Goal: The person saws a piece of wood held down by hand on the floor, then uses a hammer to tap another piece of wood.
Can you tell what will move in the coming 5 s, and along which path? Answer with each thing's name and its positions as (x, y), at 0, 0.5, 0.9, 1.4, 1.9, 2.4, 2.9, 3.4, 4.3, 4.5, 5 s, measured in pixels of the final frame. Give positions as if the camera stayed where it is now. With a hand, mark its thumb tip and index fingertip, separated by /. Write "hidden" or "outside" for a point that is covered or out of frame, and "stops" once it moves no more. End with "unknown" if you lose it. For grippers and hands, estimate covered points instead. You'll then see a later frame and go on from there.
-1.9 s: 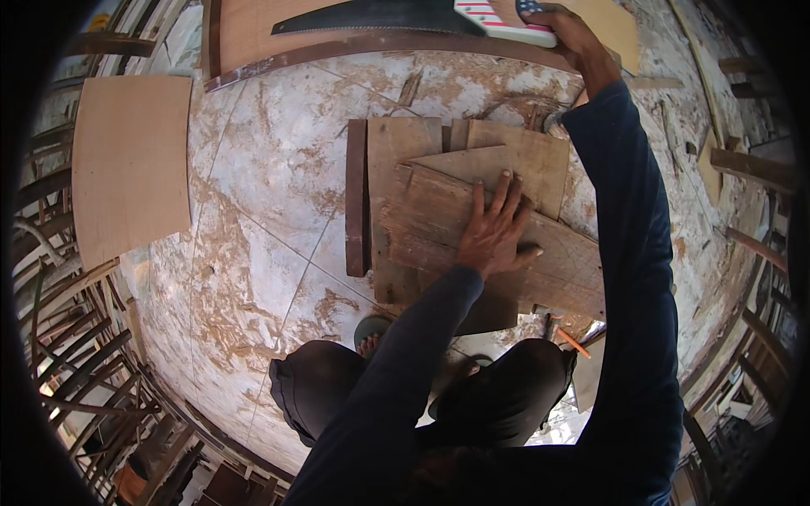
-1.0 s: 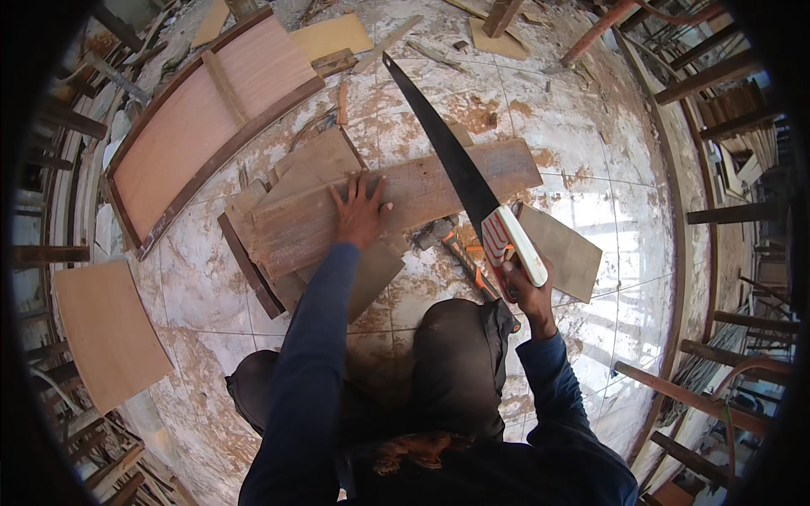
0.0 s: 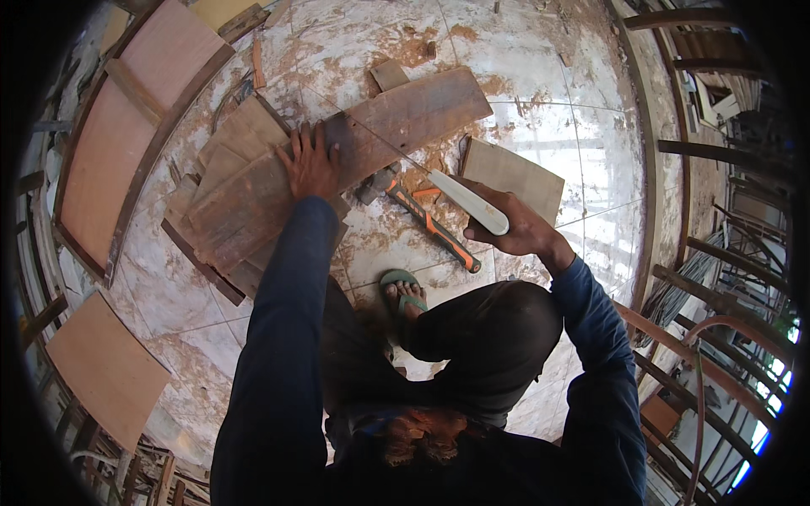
hand saw with flag-patterned handle: (413, 163) (380, 174) (390, 192) (407, 229) (396, 206) (388, 191) (380, 184) (373, 168) (390, 184) (371, 164) (378, 184)
long reddish-brown wooden plank: (342, 152) (331, 156) (334, 151) (332, 154) (329, 157) (332, 157) (334, 155) (333, 154) (321, 164) stops
right hand: (467, 233)/(453, 177) (416, 239)/(420, 207) (434, 266)/(434, 228) (444, 299)/(447, 262) (441, 282)/(441, 248) (433, 269)/(433, 234) (422, 255)/(421, 220) (416, 237)/(417, 208) (433, 248)/(435, 232) (417, 229)/(421, 221) (422, 249)/(424, 224)

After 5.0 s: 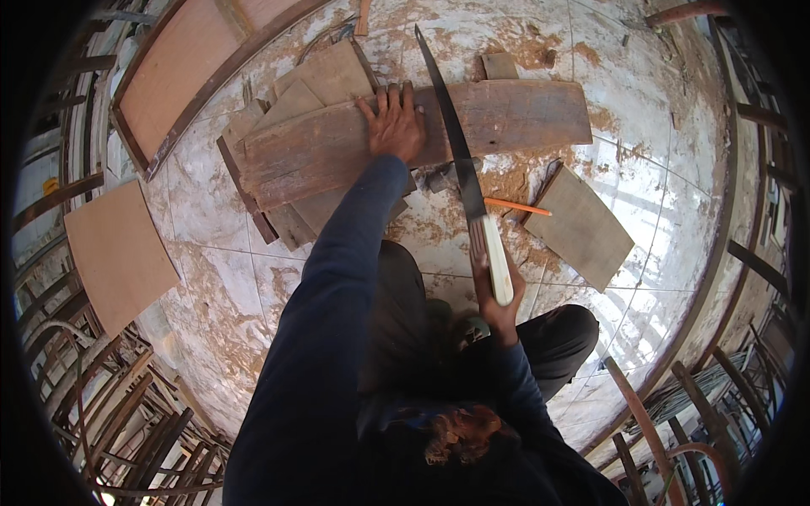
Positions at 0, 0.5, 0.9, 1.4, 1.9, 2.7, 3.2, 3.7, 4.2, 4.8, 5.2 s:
hand saw with flag-patterned handle: (466, 177) (466, 190) (463, 126) (459, 121) (472, 190) (428, 180) (428, 181) (411, 114) (408, 107) (413, 147) (404, 97)
long reddish-brown wooden plank: (415, 129) (421, 127) (430, 122) (426, 123) (419, 124) (379, 115) (393, 111) (393, 110) (393, 113) stops
left hand: (424, 110)/(410, 86) (416, 107)/(405, 88) (423, 100)/(412, 82) (422, 102)/(411, 83) (426, 99)/(411, 81) (373, 114)/(343, 91) (382, 117)/(356, 86) (386, 120)/(357, 85) (395, 125)/(359, 86) (388, 131)/(353, 92) (391, 122)/(358, 81)
right hand: (482, 263)/(495, 237) (478, 278)/(490, 253) (478, 219)/(489, 191) (474, 215)/(485, 190) (483, 291)/(494, 268) (452, 277)/(469, 240) (449, 292)/(468, 250) (435, 220)/(447, 185) (435, 207)/(446, 164) (443, 254)/(454, 214) (433, 195)/(444, 155)

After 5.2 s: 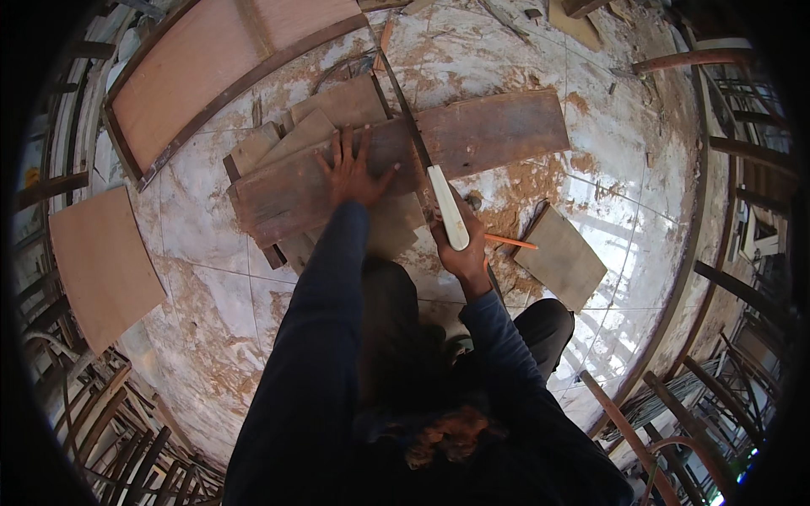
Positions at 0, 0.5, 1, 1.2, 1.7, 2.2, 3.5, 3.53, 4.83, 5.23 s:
hand saw with flag-patterned handle: (419, 143) (425, 165) (429, 180) (454, 253) (435, 176) (465, 272) (444, 216) (449, 240) (443, 170) (446, 167)
right hand: (442, 232)/(452, 198) (450, 254)/(461, 219) (456, 273)/(465, 234) (478, 343)/(489, 305) (443, 255)/(457, 219) (485, 366)/(495, 332) (468, 304)/(479, 268) (474, 330)/(484, 293) (458, 268)/(469, 237) (463, 264)/(474, 234)

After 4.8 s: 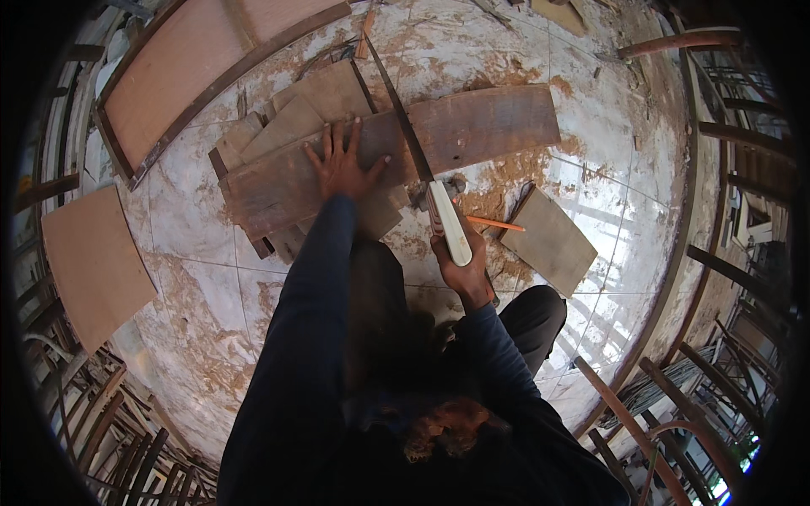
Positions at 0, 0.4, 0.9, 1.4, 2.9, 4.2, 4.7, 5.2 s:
hand saw with flag-patterned handle: (418, 156) (420, 153) (421, 146) (413, 165) (438, 237) (415, 151) (420, 167) (417, 170)
right hand: (437, 252)/(448, 220) (443, 248)/(453, 217) (444, 242)/(452, 211) (444, 257)/(451, 229) (468, 333)/(476, 297) (439, 241)/(445, 217) (444, 259)/(452, 228) (444, 261)/(451, 230)

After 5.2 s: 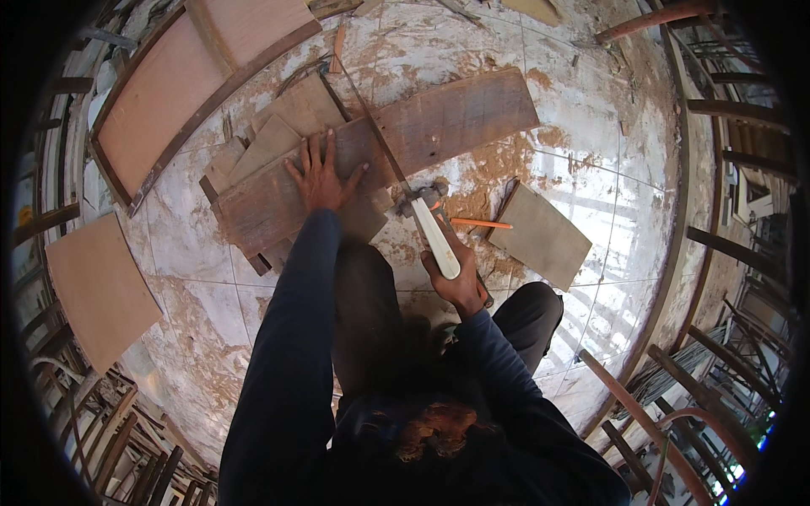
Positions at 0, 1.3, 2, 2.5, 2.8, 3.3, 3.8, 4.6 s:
hand saw with flag-patterned handle: (400, 175) (438, 270) (414, 162) (406, 153) (424, 219) (420, 200) (418, 176) (432, 256)
left hand: (370, 169)/(333, 133) (375, 164)/(344, 119) (385, 163)/(353, 115) unknown
right hand: (433, 265)/(438, 233) (463, 362)/(474, 325) (433, 255)/(441, 224) (429, 243)/(439, 217) (446, 297)/(453, 270) (449, 288)/(455, 255) (444, 270)/(452, 236) (455, 341)/(463, 305)

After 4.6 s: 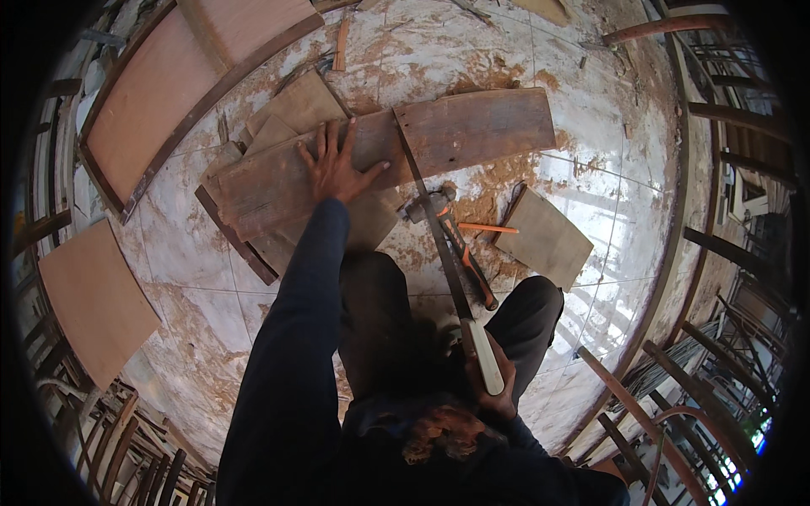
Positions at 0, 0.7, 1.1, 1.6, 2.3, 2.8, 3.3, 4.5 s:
hand saw with flag-patterned handle: (448, 263) (430, 165) (431, 160) (428, 144) (448, 252) (422, 160) (421, 160) (457, 194)
right hand: (471, 348)/(479, 312) (452, 265)/(461, 233) (456, 263)/(461, 234) (445, 239)/(452, 210) (469, 333)/(479, 307) (445, 245)/(455, 212) (446, 238)/(455, 206) (482, 272)/(494, 236)

